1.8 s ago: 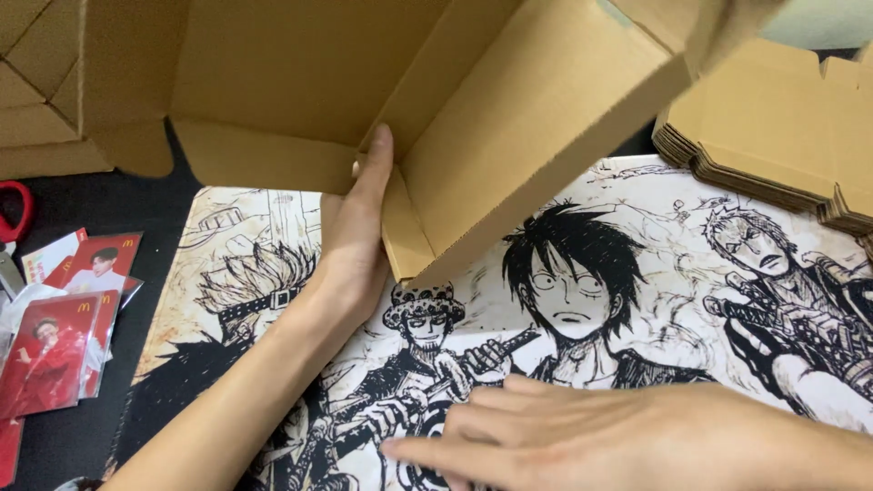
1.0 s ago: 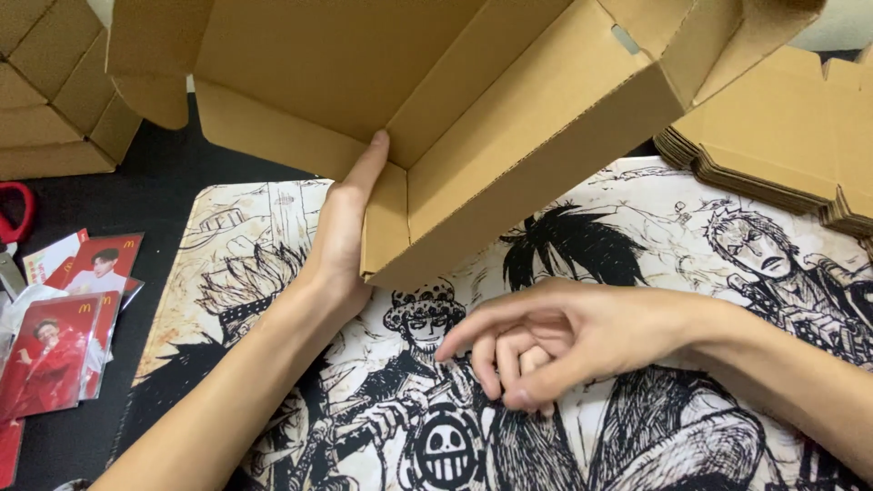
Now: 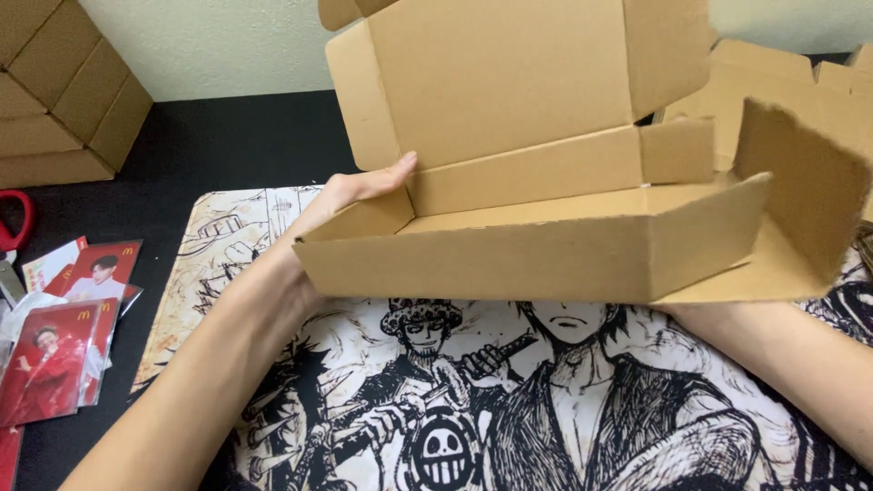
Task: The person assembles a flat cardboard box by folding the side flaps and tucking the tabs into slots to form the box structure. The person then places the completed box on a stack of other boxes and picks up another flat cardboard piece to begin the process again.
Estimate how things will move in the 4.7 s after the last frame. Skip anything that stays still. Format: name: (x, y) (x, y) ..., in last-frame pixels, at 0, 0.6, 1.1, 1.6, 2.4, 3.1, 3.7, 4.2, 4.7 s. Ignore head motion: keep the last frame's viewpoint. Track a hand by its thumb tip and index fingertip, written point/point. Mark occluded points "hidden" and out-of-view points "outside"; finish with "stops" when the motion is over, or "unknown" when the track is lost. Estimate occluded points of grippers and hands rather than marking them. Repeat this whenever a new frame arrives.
brown cardboard mailer box: (559, 177) (565, 124) (549, 134) (561, 107) (579, 128) (582, 141) (583, 148) (446, 108) (440, 128)
left hand: (402, 169)/(422, 176) (359, 155)/(424, 159) (481, 202)/(468, 190) (480, 237)/(462, 176) (557, 300)/(534, 284) (544, 301)/(533, 283) (541, 301)/(534, 274) (492, 240)/(470, 262) (498, 247)/(494, 243)
right hand: (566, 228)/(527, 217) (621, 164)/(575, 155) (564, 189)/(568, 169) (663, 125)/(538, 113) (545, 214)/(560, 181) (549, 223)/(547, 214) (540, 225)/(536, 219) (503, 285)/(482, 250) outside/(432, 464)

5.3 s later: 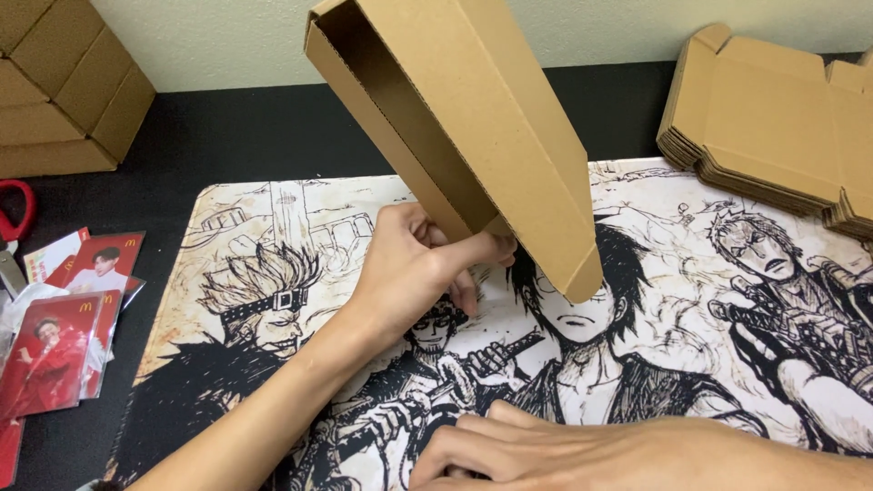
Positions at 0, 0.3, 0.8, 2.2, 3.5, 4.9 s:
brown cardboard mailer box: (457, 136) (460, 136) (464, 137) (452, 129) (494, 139) (532, 130)
left hand: (507, 252)/(498, 253) (506, 253)/(499, 253) (509, 252)/(504, 247) (503, 240)/(490, 253) (525, 254)/(523, 263) (426, 174)/(418, 179)
right hand: outside outside outside (528, 355)/(477, 336) (594, 169)/(568, 145) (657, 129)/(607, 116)

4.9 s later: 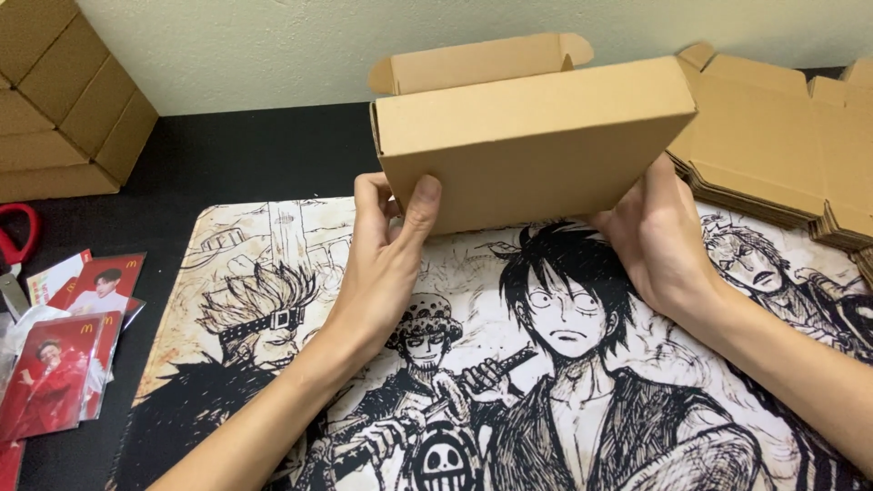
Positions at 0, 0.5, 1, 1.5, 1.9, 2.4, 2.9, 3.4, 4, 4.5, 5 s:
brown cardboard mailer box: (525, 143) (504, 156) (499, 186) (498, 189) (498, 191) (498, 196) (501, 198) (503, 198) (503, 202) (503, 209) (497, 191)
left hand: (424, 186)/(417, 192) (415, 176)/(387, 175) (412, 180)/(382, 150) (413, 179)/(372, 152) (415, 179)/(378, 139) (416, 178)/(382, 147) (420, 179)/(388, 147) (421, 179)/(388, 147) (420, 181)/(389, 135) (420, 182)/(390, 142) (410, 172)/(379, 123)
right hand: (643, 141)/(597, 129) (602, 165)/(604, 141) (583, 181)/(606, 109) (582, 179)/(609, 113) (580, 181)/(592, 111) (579, 183)/(592, 122) (579, 181)/(596, 117) (579, 180)/(601, 109) (578, 185)/(597, 105) (578, 185)/(592, 130) (586, 174)/(616, 103)

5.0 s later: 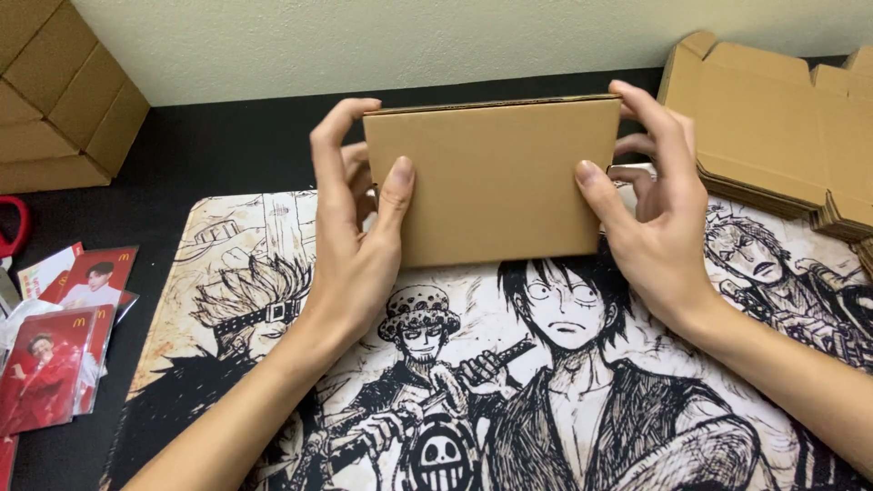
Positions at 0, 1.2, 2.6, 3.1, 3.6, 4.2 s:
brown cardboard mailer box: (494, 180) (460, 215) (202, 125) (67, 178) (184, 171) (184, 171)
flat cardboard box blank: (782, 123) (782, 123) (782, 123) (782, 123) (782, 123) (729, 142)
left hand: (405, 163)/(374, 113) (422, 244)/(436, 210) (278, 165)/(254, 137) (183, 217)/(137, 188) (465, 271)/(445, 234) (491, 279)/(486, 249)
right hand: (586, 165)/(617, 91) (514, 273)/(501, 242) (609, 173)/(597, 172) (605, 164)/(612, 159) (554, 198)/(551, 178) (593, 176)/(585, 167)

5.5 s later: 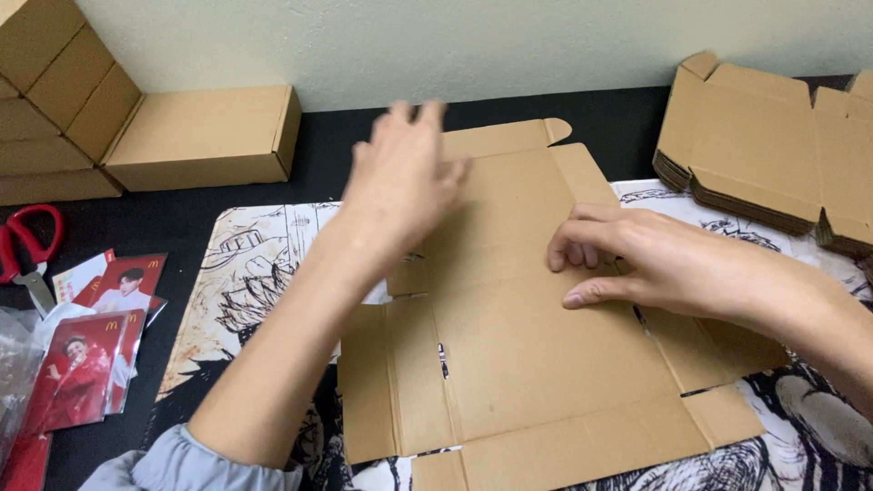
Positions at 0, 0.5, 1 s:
left hand: (468, 159)/(437, 112) (497, 191)/(465, 149) (502, 197)/(473, 151)
right hand: (566, 305)/(564, 278) (540, 316)/(530, 276) (531, 332)/(524, 285)

